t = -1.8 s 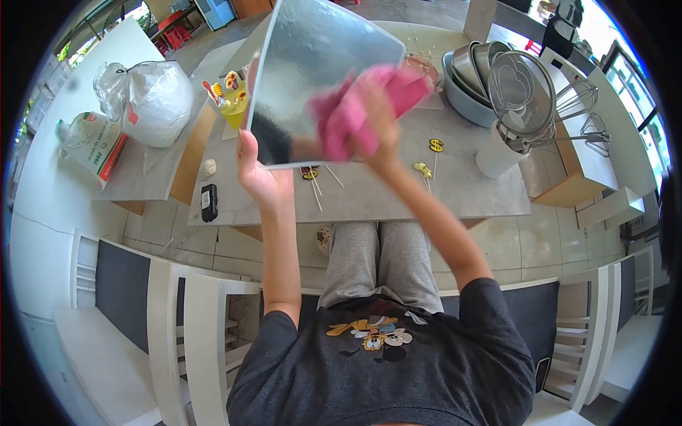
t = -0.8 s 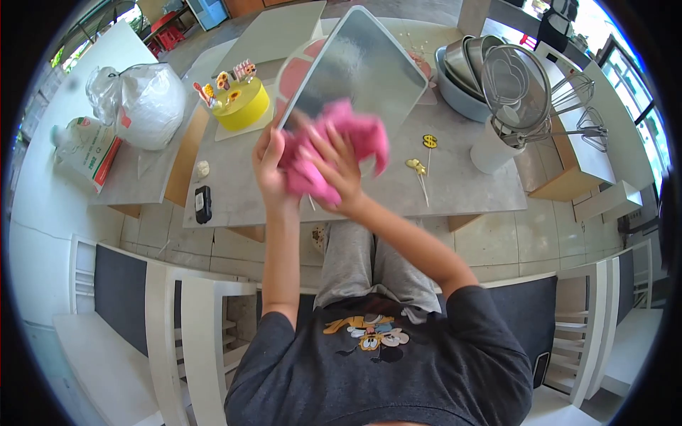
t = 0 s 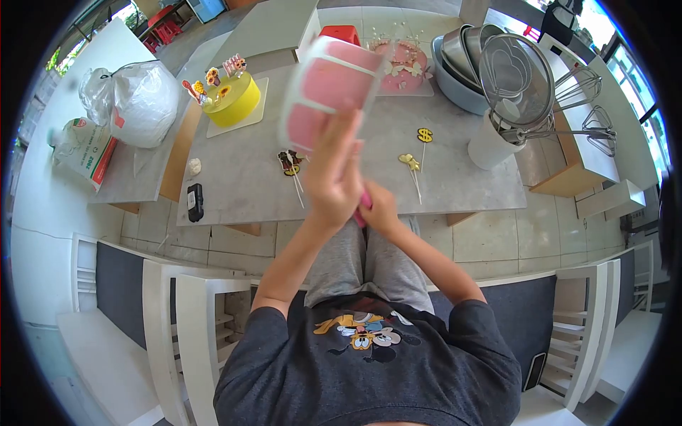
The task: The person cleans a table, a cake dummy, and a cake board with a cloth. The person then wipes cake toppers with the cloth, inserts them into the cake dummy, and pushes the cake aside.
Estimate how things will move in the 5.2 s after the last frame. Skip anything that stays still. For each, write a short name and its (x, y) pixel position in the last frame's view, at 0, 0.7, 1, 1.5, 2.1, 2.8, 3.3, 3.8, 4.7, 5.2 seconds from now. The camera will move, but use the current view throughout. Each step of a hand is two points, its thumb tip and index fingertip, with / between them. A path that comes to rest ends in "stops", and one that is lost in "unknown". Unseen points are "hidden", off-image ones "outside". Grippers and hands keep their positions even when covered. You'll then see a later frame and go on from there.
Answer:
pink cloth: (364, 202) (365, 243) (366, 236) (371, 247) (370, 248) (359, 236) (353, 236) (318, 132) (343, 101) (355, 79)
pink and white cake dummy on its board: (328, 98) (368, 129) (363, 121) (354, 110) (352, 130) (319, 178) stops
cake topper with two dark figures: (289, 160) (289, 160) (289, 160) (289, 160) (289, 160) (289, 160) (270, 161) (265, 141) (325, 142) (337, 116)
left hand: (359, 145)/(357, 114) (406, 164)/(406, 145) (422, 148)/(423, 125) (417, 113)/(417, 87) (421, 136)/(420, 114) (404, 170)/(396, 169) (283, 164)/(258, 161) (261, 149)/(258, 146) (315, 148)/(320, 133) (328, 123)/(333, 110)
right hand: (356, 202)/(357, 182) (370, 244)/(368, 228) (368, 244)/(368, 228) (368, 245)/(367, 228) (369, 245)/(367, 227) (366, 240)/(360, 222) (365, 246)/(356, 230) (331, 143)/(324, 123) (349, 108)/(340, 95) (359, 82)/(355, 69)

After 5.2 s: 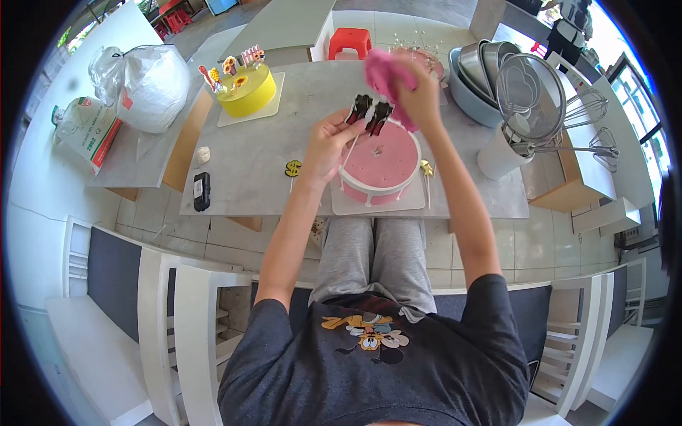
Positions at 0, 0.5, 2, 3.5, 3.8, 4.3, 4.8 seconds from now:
pink cloth: (388, 81) (375, 134) (377, 161) (386, 192) (424, 105) (365, 99) (370, 116)
cake topper with two dark figures: (369, 114) (375, 71) (321, 78) (294, 68) (354, 90) (359, 114) (355, 117)
left hand: (361, 119)/(366, 108) (360, 86)/(365, 77) (324, 74)/(333, 70) (308, 73)/(305, 76) (347, 98)/(351, 90) (361, 118)/(370, 105) (359, 127)/(369, 115)
right hand: (392, 84)/(389, 71) (374, 103)/(362, 98) (365, 133)/(359, 133) (393, 157)/(383, 153) (418, 110)/(427, 99) (365, 91)/(364, 74) (366, 105)/(378, 95)

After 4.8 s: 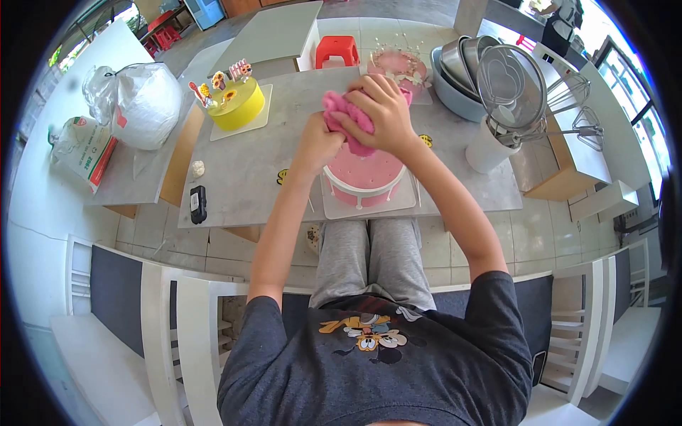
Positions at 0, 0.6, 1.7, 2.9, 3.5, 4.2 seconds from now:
pink cloth: (350, 119) (421, 97) (347, 161) (373, 157) (355, 126) (360, 166)
cake topper with two dark figures: (332, 120) (327, 124) (332, 90) (371, 114) (369, 124) (366, 136)
left hand: (342, 131)/(351, 119) (318, 130)/(323, 125) (332, 109)/(335, 102) (355, 137)/(366, 112) (350, 131)/(354, 120) (357, 143)/(350, 133)
right hand: (344, 109)/(356, 98) (426, 66)/(420, 74) (340, 119)/(333, 121) (382, 118)/(377, 111) (368, 120)/(358, 109) (375, 100)/(350, 112)

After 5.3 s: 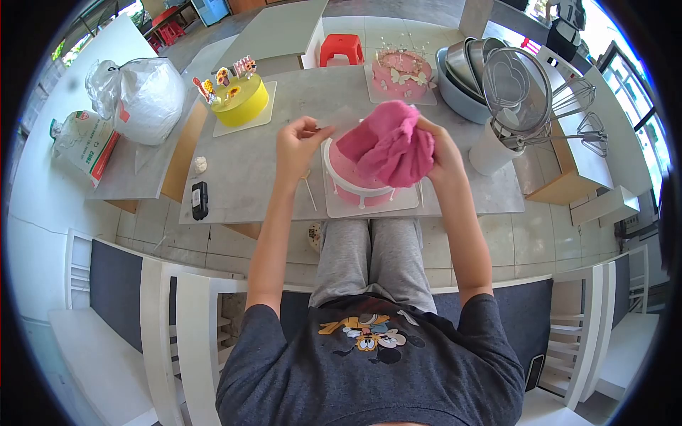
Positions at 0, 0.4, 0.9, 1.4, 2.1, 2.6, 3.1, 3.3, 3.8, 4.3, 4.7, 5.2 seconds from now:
pink cloth: (390, 144) (378, 167) (386, 165) (365, 149) (424, 112) (375, 124) (392, 135) stops
cake topper with two dark figures: (343, 122) (378, 130) (370, 136) (359, 103) (337, 131) (351, 132) (373, 133) (363, 130) stops
left hand: (336, 134)/(330, 132) (361, 148)/(370, 137) (364, 146)/(366, 154) (356, 148)/(363, 129) (332, 151)/(341, 144) (343, 152)/(352, 139) (368, 149)/(374, 142) (362, 145)/(366, 133) stops
right hand: (412, 115)/(395, 112) (403, 118)/(381, 118) (383, 132)/(391, 126) (367, 150)/(364, 120) (424, 103)/(426, 98) (382, 129)/(380, 105) (533, 298)/(542, 300) (497, 386)/(501, 390) (515, 369)/(536, 359) (526, 367)/(540, 363) (533, 360)/(544, 359) (534, 369)/(547, 365)

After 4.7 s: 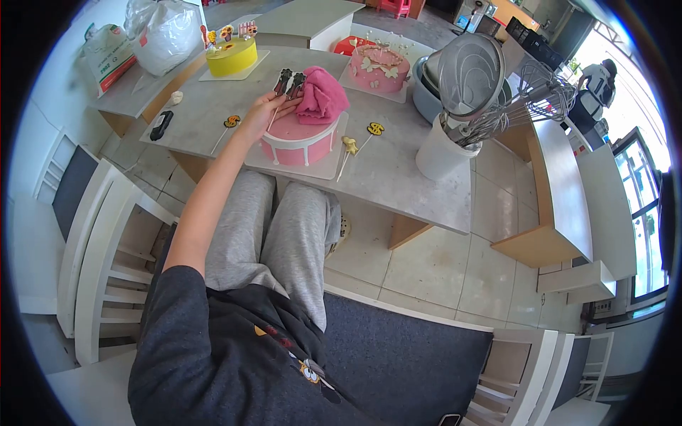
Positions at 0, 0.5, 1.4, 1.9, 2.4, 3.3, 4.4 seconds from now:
pink cloth: (321, 96) (321, 96) (321, 96) (321, 96) (321, 96) (321, 96) (302, 95)
cake topper with two dark figures: (290, 84) (289, 85) (292, 84) (294, 85) (294, 84) (293, 85) (242, 73)
left hand: (285, 95)/(293, 93) (286, 96)/(293, 92) (284, 97)/(294, 96) (286, 100)/(296, 100) (285, 100)/(295, 101) (284, 102)/(293, 101) (240, 79)/(252, 84)

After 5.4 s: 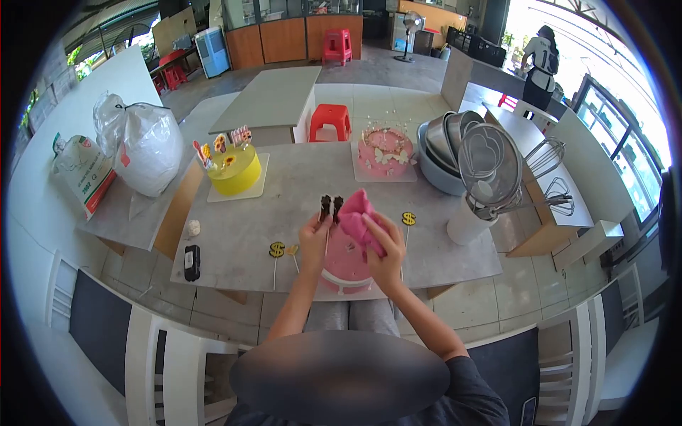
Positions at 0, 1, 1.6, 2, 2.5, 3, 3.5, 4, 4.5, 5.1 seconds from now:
pink cloth: (360, 220) (362, 225) (362, 261) (361, 266) (355, 191) (342, 189) (348, 208) (339, 259) (360, 270) (450, 255)
cake topper with two dark figures: (331, 209) (339, 195) (342, 204) (299, 182) hidden hidden hidden (345, 191) (327, 184) (330, 180)
left hand: (331, 215)/(335, 208) (335, 208)/(337, 193) (347, 221)/(353, 210) (305, 192)/(305, 173) (345, 218)/(352, 208) (328, 203)/(331, 190) (326, 211)/(329, 200) (336, 204)/(335, 194) (321, 195)/(322, 186) (332, 187)/(332, 187)
right hand: (365, 242)/(362, 220) (378, 208)/(367, 203) (351, 241)/(346, 236) (350, 257)/(346, 250) (359, 221)/(360, 192) (368, 211)/(359, 196) (363, 205)/(351, 195) (340, 222)/(331, 218) (372, 248)/(363, 243) (452, 241)/(458, 235)

